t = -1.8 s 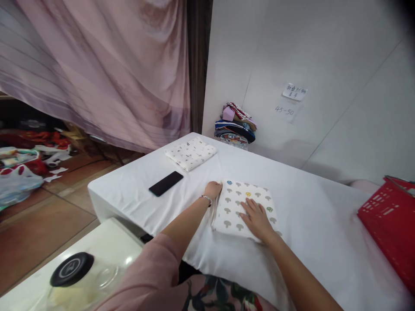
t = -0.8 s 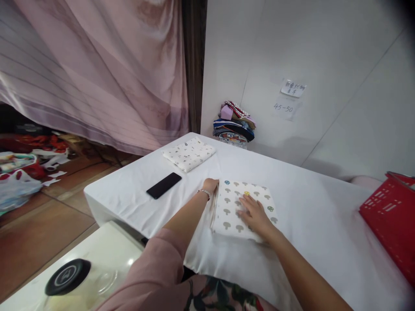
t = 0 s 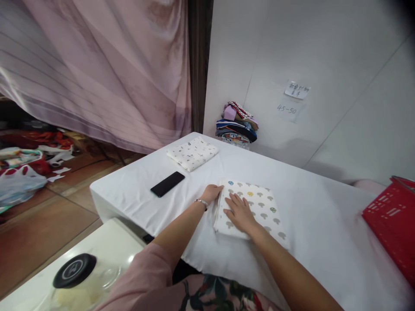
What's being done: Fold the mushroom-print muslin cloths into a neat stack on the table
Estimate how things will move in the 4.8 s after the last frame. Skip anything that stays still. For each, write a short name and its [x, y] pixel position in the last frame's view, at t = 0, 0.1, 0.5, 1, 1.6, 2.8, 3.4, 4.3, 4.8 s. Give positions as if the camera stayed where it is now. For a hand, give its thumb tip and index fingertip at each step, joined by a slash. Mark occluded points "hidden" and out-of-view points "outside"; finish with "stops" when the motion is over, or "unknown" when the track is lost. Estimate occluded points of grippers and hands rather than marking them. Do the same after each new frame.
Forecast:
left hand: [223, 187]/[220, 194] [225, 189]/[221, 193] [221, 191]/[220, 193] [225, 184]/[220, 185] [226, 181]/[223, 184] [221, 184]/[221, 189] [224, 196]/[222, 198] [226, 182]/[225, 184] [224, 180]/[221, 180]

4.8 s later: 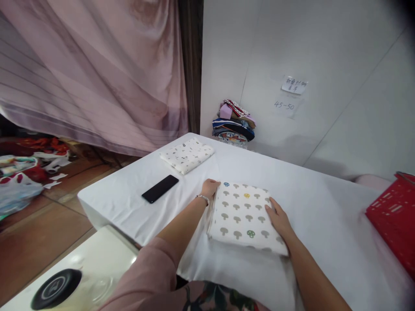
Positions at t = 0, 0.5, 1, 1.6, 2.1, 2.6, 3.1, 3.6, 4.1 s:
left hand: [220, 183]/[217, 183] [219, 183]/[216, 181] [238, 206]/[231, 191] [236, 205]/[228, 191] [221, 189]/[215, 184] [223, 183]/[218, 186] stops
right hand: [267, 206]/[269, 198] [267, 206]/[269, 198] [258, 204]/[260, 193] [246, 205]/[247, 194] unknown

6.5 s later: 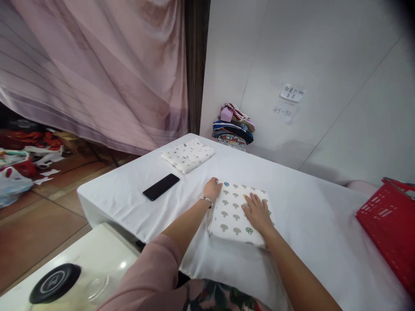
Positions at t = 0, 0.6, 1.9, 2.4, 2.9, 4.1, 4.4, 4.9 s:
folded white mushroom-print muslin cloth: [241, 211] [241, 212] [241, 211] [242, 212] [244, 211] [259, 205] stops
left hand: [221, 184]/[218, 181] [221, 183]/[218, 179] [233, 194]/[230, 185] [232, 194]/[228, 185] [232, 196]/[227, 186] [221, 201]/[225, 196] stops
right hand: [244, 206]/[245, 196] [244, 206]/[245, 196] [244, 206]/[245, 197] [254, 207]/[253, 197] [270, 222]/[271, 208] [252, 238]/[249, 228] stops

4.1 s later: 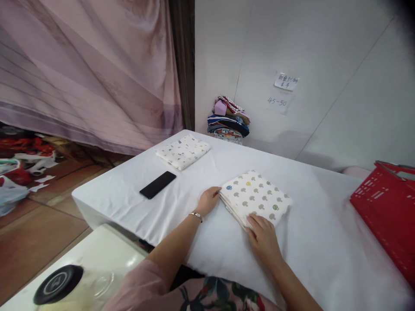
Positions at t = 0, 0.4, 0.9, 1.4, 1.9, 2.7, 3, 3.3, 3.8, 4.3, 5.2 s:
left hand: [218, 195]/[222, 190] [218, 194]/[221, 190] [218, 193]/[221, 190] [219, 193]/[222, 186] [220, 191]/[224, 188] [219, 192]/[223, 190] [219, 194]/[222, 187] [223, 198]/[228, 195] [228, 200]/[230, 199] [229, 200]/[230, 202] [227, 203]/[231, 204]
right hand: [250, 229]/[246, 220] [250, 229]/[245, 218] [249, 229]/[245, 217] [250, 229]/[245, 218] [251, 229]/[246, 219] [248, 228]/[245, 217] [248, 227]/[245, 217] [247, 227]/[245, 218] [245, 220]/[245, 220] [247, 215]/[246, 222] [243, 223]/[242, 220]

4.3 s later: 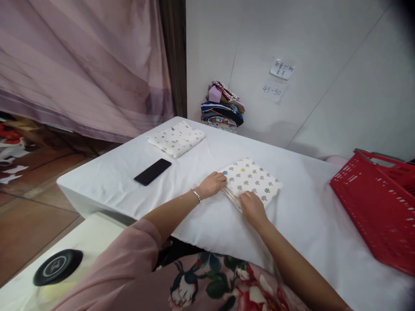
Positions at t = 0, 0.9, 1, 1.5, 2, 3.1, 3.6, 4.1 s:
folded white mushroom-print muslin cloth: [248, 182] [247, 182] [247, 182] [247, 182] [247, 181] [245, 193] [245, 194] [251, 188]
left hand: [225, 184]/[225, 187] [222, 187]/[226, 188] [223, 187]/[226, 189] [225, 190]/[232, 190] [228, 193]/[233, 193] [231, 190]/[230, 179] [226, 184]/[224, 177] [237, 193]/[230, 181]
right hand: [241, 198]/[241, 203] [238, 205]/[237, 202] [238, 205]/[236, 200] [238, 204]/[234, 200] [241, 203]/[239, 193] [255, 191]/[259, 182] [264, 196]/[273, 189] [269, 183]/[272, 172]

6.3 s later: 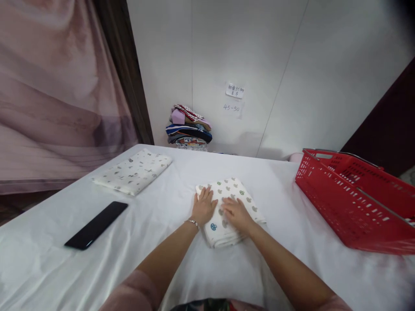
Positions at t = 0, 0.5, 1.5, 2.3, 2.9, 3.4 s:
folded white mushroom-print muslin cloth: [228, 209] [225, 208] [218, 209] [219, 213] stops
left hand: [215, 200]/[213, 192] [216, 200]/[214, 191] [197, 210]/[192, 200] [201, 239]/[204, 233] [202, 237]/[206, 234] [203, 236]/[206, 234]
right hand: [225, 208]/[219, 205] [234, 200]/[236, 190] [236, 221]/[241, 207] [226, 240]/[221, 236] [227, 239]/[222, 237] [225, 243]/[221, 238]

